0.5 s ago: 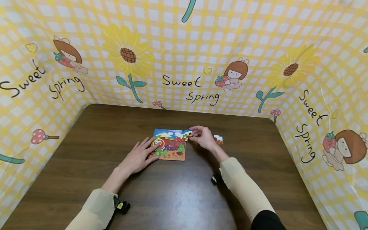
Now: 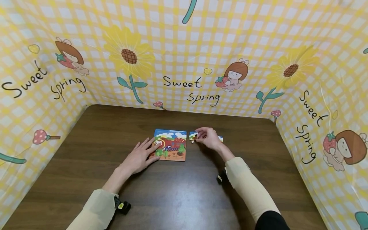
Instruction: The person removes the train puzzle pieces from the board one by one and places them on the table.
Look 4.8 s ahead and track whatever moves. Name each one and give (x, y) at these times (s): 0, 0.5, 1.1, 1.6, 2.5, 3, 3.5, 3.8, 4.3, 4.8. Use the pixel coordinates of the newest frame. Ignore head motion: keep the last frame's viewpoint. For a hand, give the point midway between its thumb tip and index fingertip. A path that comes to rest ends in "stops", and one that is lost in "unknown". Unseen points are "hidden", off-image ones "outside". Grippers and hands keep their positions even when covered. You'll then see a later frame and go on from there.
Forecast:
right hand: (189, 135) (192, 136) (191, 137) (189, 136) (188, 132) (178, 142) (173, 146) stops

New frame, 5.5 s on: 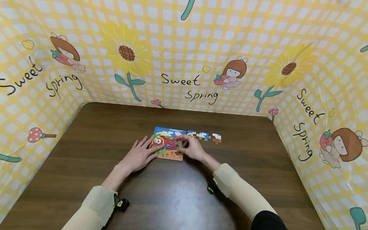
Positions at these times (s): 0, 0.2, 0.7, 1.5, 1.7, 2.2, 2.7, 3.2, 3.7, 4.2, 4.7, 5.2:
red and green edge puzzle piece: (178, 144) (177, 144) (179, 143) (194, 145) (199, 146) (209, 148) (215, 148) stops
right hand: (170, 144) (170, 144) (172, 142) (188, 145) (193, 147) (203, 148) (209, 149) (210, 148) (211, 148) (213, 145) (212, 138) (202, 138)

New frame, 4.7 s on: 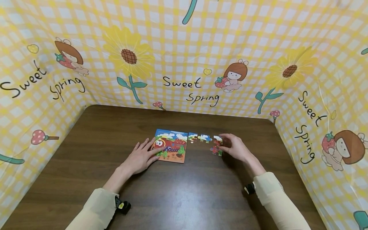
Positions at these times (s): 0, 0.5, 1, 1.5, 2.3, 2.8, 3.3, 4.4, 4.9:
right hand: (213, 140) (203, 140) (185, 141) (172, 143) (163, 145) (163, 145) (164, 141) stops

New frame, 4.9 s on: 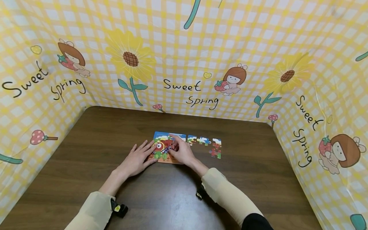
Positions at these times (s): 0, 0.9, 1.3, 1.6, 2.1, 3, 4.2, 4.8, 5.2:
red puzzle piece with purple wheels: (168, 147) (169, 146) (171, 146) (180, 147) (193, 150) (202, 151) stops
right hand: (164, 142) (165, 142) (167, 142) (174, 144) (189, 148) (197, 151) (200, 152) stops

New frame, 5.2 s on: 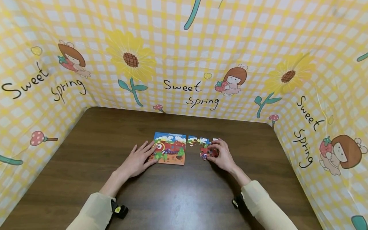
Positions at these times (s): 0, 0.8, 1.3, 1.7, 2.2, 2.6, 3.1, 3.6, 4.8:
right hand: (201, 152) (198, 146) (176, 143) (163, 142) (160, 144) (158, 146) stops

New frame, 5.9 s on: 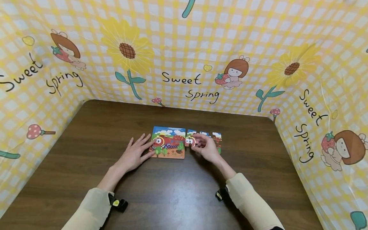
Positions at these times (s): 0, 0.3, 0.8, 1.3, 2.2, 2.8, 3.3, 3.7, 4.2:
right hand: (186, 142) (188, 143) (188, 145) (187, 146) (189, 136) (173, 149) stops

